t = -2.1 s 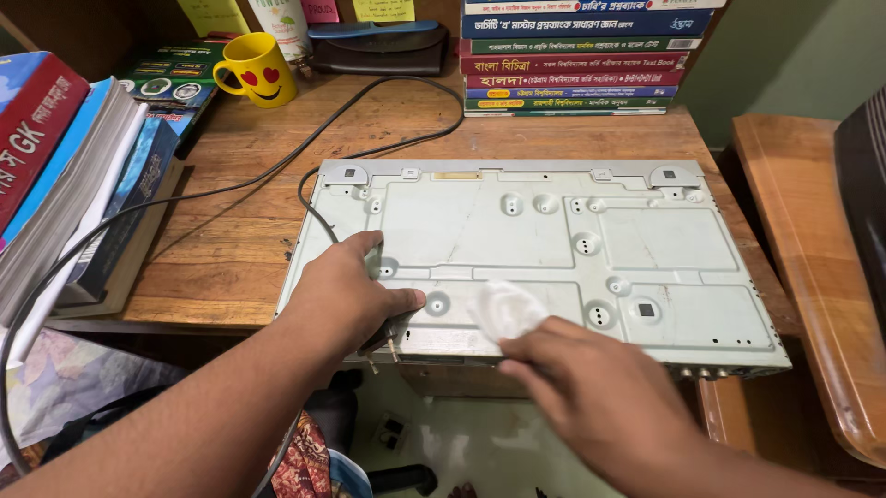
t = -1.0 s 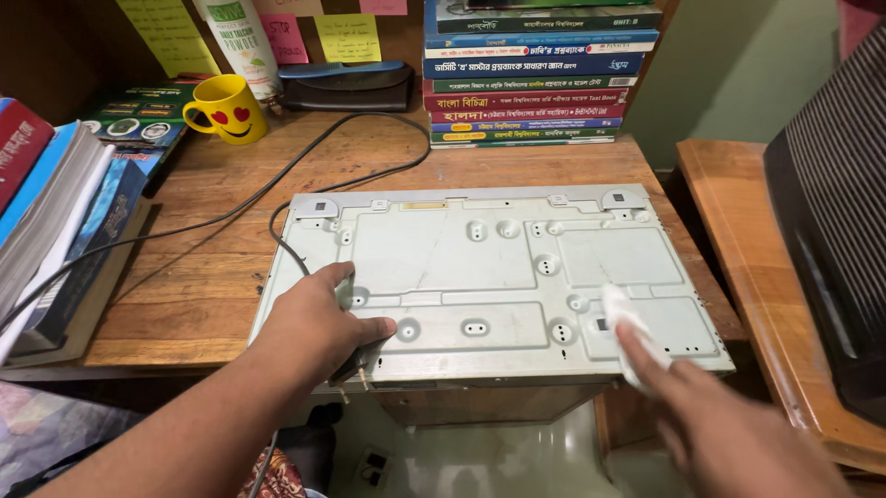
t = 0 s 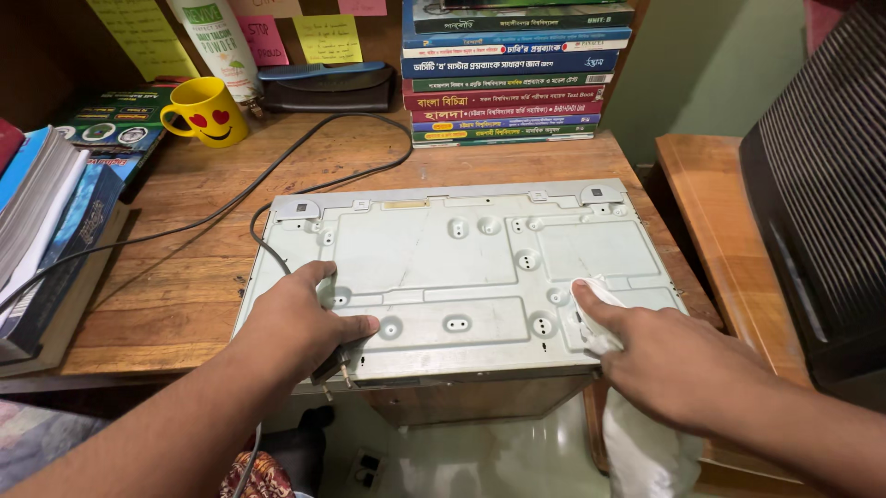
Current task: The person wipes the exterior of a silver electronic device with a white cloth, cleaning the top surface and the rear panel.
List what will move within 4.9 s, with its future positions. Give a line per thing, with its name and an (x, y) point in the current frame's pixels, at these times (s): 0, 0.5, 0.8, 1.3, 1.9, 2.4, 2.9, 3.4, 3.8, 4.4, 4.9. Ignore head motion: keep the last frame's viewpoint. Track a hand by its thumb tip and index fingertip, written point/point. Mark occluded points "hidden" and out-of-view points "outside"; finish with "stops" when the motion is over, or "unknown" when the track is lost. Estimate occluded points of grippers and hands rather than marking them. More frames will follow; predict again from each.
white cloth: (637, 422) (690, 401) (593, 423) (700, 409) (674, 458) (675, 331) (603, 346) (677, 361) (548, 346) (630, 351) (653, 345)
black power cord with plug: (242, 195) (244, 194) (244, 193) (240, 193) (245, 190) (258, 197) stops
left hand: (378, 326)/(327, 274) (378, 321)/(328, 271) (377, 323)/(330, 273) (376, 325)/(326, 273) (379, 323)/(330, 272) (412, 348)/(330, 293) (438, 355)/(371, 313) (439, 366)/(364, 293) (437, 369)/(360, 290) (438, 366)/(361, 290) (441, 356)/(363, 285)
right hand: (613, 357)/(577, 276) (665, 343)/(653, 277) (585, 368)/(561, 286) (714, 353)/(686, 280) (710, 470)/(708, 431) (658, 359)/(669, 342) (626, 442)/(571, 357) (701, 464)/(646, 377) (580, 442)/(520, 365) (691, 444)/(629, 370) (629, 407)/(656, 360)

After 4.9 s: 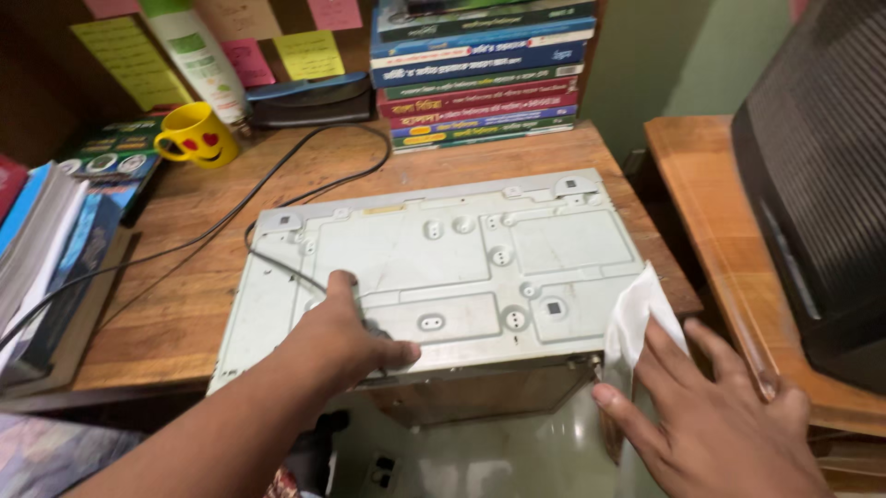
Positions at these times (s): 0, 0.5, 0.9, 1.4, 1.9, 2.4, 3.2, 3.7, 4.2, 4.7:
white cloth: (637, 332) (618, 370) (557, 296) (545, 296) (530, 356) (585, 358) (592, 322) (562, 279) (482, 287) (521, 337)
black power cord with plug: (238, 210) (235, 213) (235, 217) (234, 211) (215, 219) (215, 220) (212, 215) (217, 211) (215, 213) (209, 214)
left hand: (417, 355)/(345, 290) (415, 353)/(349, 292) (413, 364)/(345, 294) (414, 367)/(345, 292) (415, 363)/(346, 296) (411, 365)/(345, 293) (411, 361)/(346, 292) (411, 367)/(344, 300) (411, 367)/(345, 303) (410, 366)/(350, 307)
right hand: (613, 396)/(643, 347) (546, 283)/(592, 261) (522, 371)/(551, 304) (541, 334)/(534, 306) (475, 278)/(496, 223) (549, 280)/(574, 235) (530, 234)/(555, 184) (535, 301)/(566, 264) (455, 308)/(496, 248) (458, 246)/(499, 196)

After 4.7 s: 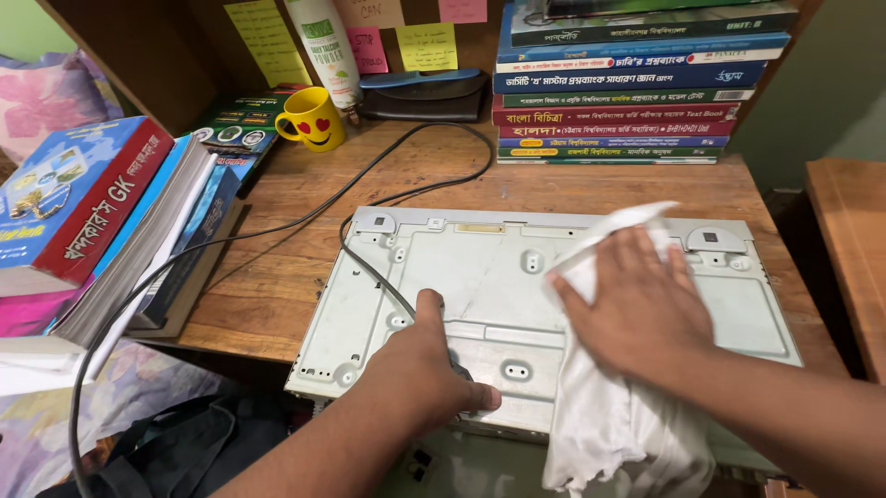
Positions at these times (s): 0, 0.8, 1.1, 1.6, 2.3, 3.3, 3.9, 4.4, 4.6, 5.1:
silver DVD player: (540, 321) (540, 323) (548, 319) (545, 323) (533, 305) (545, 194) (554, 175) (535, 185) (527, 184) (506, 194)
white cloth: (616, 394) (688, 408) (716, 402) (737, 410) (804, 402) outside outside (719, 275) (720, 285) (733, 288)
black power cord with plug: (321, 210) (323, 210) (326, 207) (323, 212) (309, 217) (147, 240) (176, 162) (177, 173) (179, 175) (174, 170)
left hand: (494, 406)/(437, 324) (492, 407)/(435, 324) (497, 401)/(432, 303) (323, 354)/(290, 329) (300, 319)/(326, 365) (295, 123)/(286, 192) (316, 86)/(279, 151) (326, 83)/(292, 146) (325, 84)/(294, 147) (322, 85)/(281, 152)
right hand: (560, 279)/(613, 228) (666, 331)/(733, 283) (671, 270)/(748, 223) (747, 420)/(709, 362) (808, 353)/(820, 361) outside/(872, 118) outside (507, 87)/(523, 51) (523, 113)/(545, 36) (514, 158)/(574, 24)

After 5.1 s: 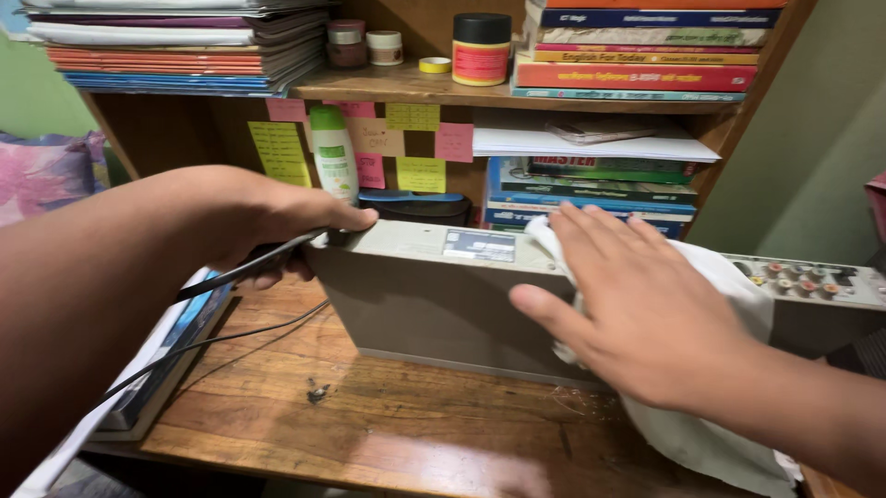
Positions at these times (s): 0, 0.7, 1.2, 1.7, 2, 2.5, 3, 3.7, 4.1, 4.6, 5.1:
silver DVD player: (509, 315) (513, 312) (498, 301) (551, 297) (548, 298) (545, 296) (547, 293) (536, 262) (574, 288) (581, 291) (524, 290)
white cloth: (692, 408) (590, 393) (591, 387) (652, 368) (639, 371) (588, 377) (557, 373) (477, 366) (462, 335) (457, 326) (481, 330)
black power cord with plug: (235, 275) (242, 264) (256, 260) (258, 253) (252, 254) (233, 262) (206, 248) (205, 278) (202, 277) (200, 270) (212, 261)
left hand: (371, 219)/(325, 265) (376, 208)/(340, 259) (379, 209)/(340, 258) (379, 208)/(333, 256) (377, 209)/(334, 261) (349, 204)/(320, 266) (346, 254)/(337, 250) (347, 265)/(336, 260) (341, 264)/(334, 260) (339, 256)/(331, 252) (349, 256)/(335, 249)
right hand: (530, 297)/(566, 207) (368, 300)/(400, 199) (566, 313)/(539, 224) (690, 278)/(644, 244) (658, 283)/(625, 246) (574, 266)/(533, 238) (521, 259)/(481, 229) (383, 248)/(349, 203) (351, 265)/(311, 233) (373, 229)/(362, 216) (462, 251)/(443, 230)

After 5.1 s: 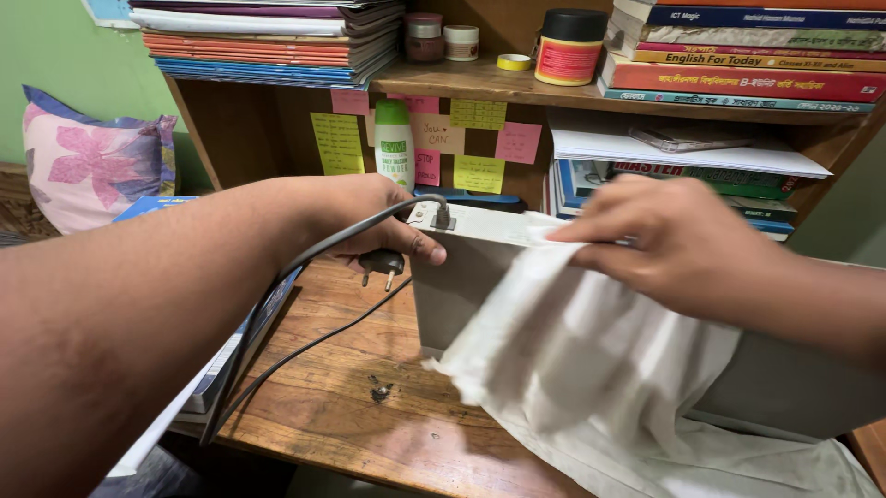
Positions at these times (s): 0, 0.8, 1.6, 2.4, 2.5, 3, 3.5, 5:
silver DVD player: (637, 311) (639, 317) (659, 308) (756, 336) (752, 338) (764, 331) stops
white cloth: (588, 353) (654, 380) (789, 407) (831, 427) (828, 424) outside outside outside
black power cord with plug: (305, 257) (319, 235) (340, 203) (647, 325) (638, 331) (655, 338) (650, 325) (653, 319)
left hand: (443, 261)/(422, 251) (453, 266)/(426, 252) (431, 258)/(442, 243) (760, 344)/(703, 289) (736, 337)/(690, 299) (769, 344)/(710, 297) (762, 333)/(707, 300) (763, 330)/(717, 299)
right hand: (570, 264)/(546, 240) (671, 278)/(634, 247) outside/(851, 262) outside/(843, 310) outside/(838, 313) outside outside outside

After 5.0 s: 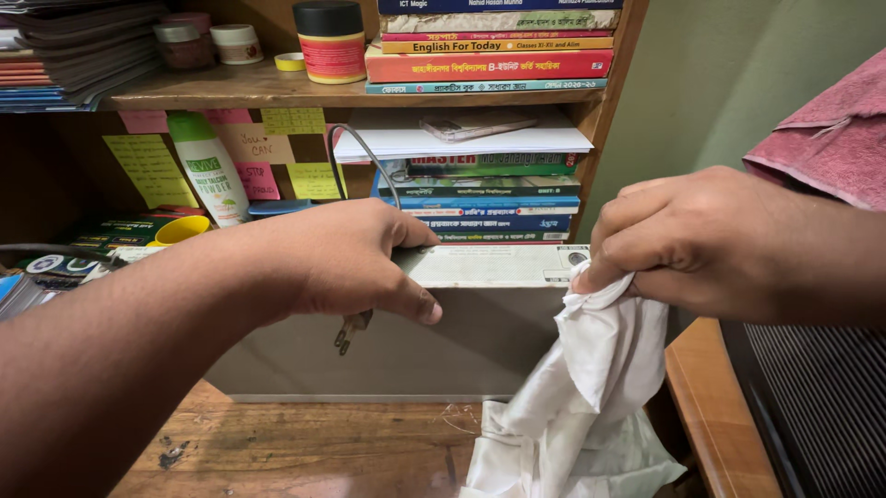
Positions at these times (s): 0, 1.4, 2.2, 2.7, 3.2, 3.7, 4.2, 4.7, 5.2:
white cloth: (588, 387) (576, 372) (576, 350) (557, 342) (623, 342) (619, 345) stops
left hand: (440, 318)/(431, 288) (445, 316)/(437, 271) (440, 319)/(429, 289) (439, 308)/(418, 292) (438, 309)/(433, 258) (428, 315)/(428, 280) stops
right hand: (638, 289)/(590, 290) (605, 261)/(589, 259) (594, 273)/(645, 287) (597, 265)/(616, 288) (636, 277)/(650, 270) (659, 287)/(629, 278) (623, 264)/(649, 269) (641, 284)/(638, 271) (653, 277)/(649, 271)

